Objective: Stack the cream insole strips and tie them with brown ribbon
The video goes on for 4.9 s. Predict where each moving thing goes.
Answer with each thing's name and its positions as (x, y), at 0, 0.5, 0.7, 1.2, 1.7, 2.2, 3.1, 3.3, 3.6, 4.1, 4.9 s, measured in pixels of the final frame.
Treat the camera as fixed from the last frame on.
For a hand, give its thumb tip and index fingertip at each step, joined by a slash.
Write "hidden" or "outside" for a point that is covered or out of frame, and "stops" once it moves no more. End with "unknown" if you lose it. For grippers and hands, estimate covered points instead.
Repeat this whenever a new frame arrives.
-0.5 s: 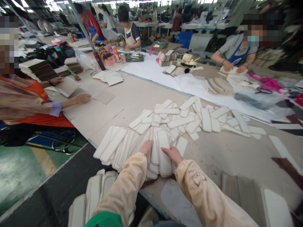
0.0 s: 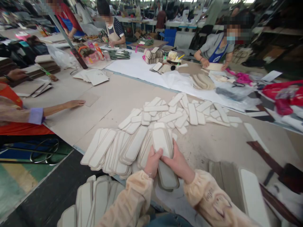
bundle of cream insole strips: (163, 153) (184, 146) (186, 149) (206, 142) (197, 154) (210, 157) (204, 182) (210, 184) (206, 174) stops
left hand: (162, 148)/(160, 143) (188, 155)/(186, 155) (191, 158)/(187, 155) (204, 163)/(198, 147) (199, 162)/(193, 148) (216, 159)/(205, 147) (209, 182)/(199, 174) (212, 187)/(197, 173) (201, 177)/(194, 164) (148, 146)/(146, 145) (147, 146)/(150, 143)
right hand: (162, 154)/(173, 138) (183, 162)/(190, 150) (184, 159)/(188, 155) (198, 160)/(201, 151) (194, 160)/(197, 153) unknown

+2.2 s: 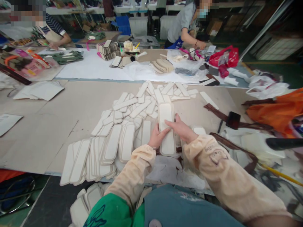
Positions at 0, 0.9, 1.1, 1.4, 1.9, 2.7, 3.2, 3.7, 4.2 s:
bundle of cream insole strips: (167, 129) (176, 150) (181, 149) (174, 143) stops
bundle of cream insole strips: hidden hidden (129, 142) (129, 142) (129, 141) (133, 140) (155, 130) (154, 119) (160, 128)
left hand: (169, 129)/(164, 123) (179, 148)/(173, 146) (182, 151)/(172, 145) (170, 147)/(164, 140) (123, 142)/(122, 142) (122, 142)/(124, 138) (149, 138)/(149, 137) (155, 131)/(153, 124) (160, 133)/(157, 124)

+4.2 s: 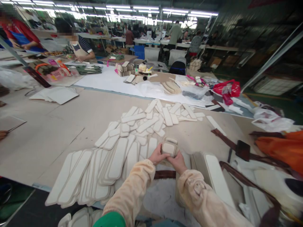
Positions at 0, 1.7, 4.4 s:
bundle of cream insole strips: (169, 149) (184, 187) (186, 167)
bundle of cream insole strips: hidden (140, 168) (129, 165)
left hand: (170, 155)/(167, 144) (190, 196)/(185, 177) (121, 163)/(112, 159)
right hand: (167, 155)/(170, 148) (182, 176)/(182, 162) (135, 166)/(140, 159)

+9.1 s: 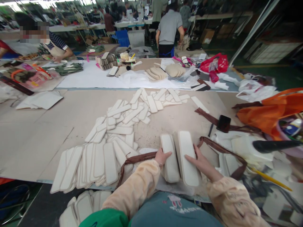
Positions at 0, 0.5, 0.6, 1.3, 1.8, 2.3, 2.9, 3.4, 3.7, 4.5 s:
bundle of cream insole strips: (169, 158) (173, 158) (171, 159) (167, 144) stops
bundle of cream insole strips: (118, 154) (118, 154) (118, 154) (116, 156) (120, 155) (118, 156) (122, 148) (126, 130) (117, 153) (114, 150)
left hand: (173, 152)/(170, 149) (173, 153)/(163, 144) (167, 150)/(157, 142) (101, 161)/(83, 165) (106, 156)/(96, 157) (104, 155)/(91, 157) (109, 154)/(100, 155) (110, 152)/(103, 154) (105, 149)/(105, 151) (101, 153)/(100, 148)

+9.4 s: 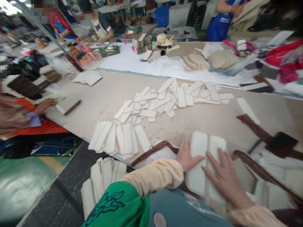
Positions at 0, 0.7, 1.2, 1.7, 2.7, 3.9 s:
left hand: (205, 158)/(188, 141) (201, 155)/(186, 141) (146, 138)/(139, 134) (145, 135)/(142, 135) (194, 152)/(185, 138) (197, 158)/(190, 143)
right hand: (206, 167)/(207, 152) (204, 169)/(205, 153) (218, 169)/(224, 155) (226, 174)/(237, 162) (218, 175)/(231, 160) (211, 169)/(216, 155)

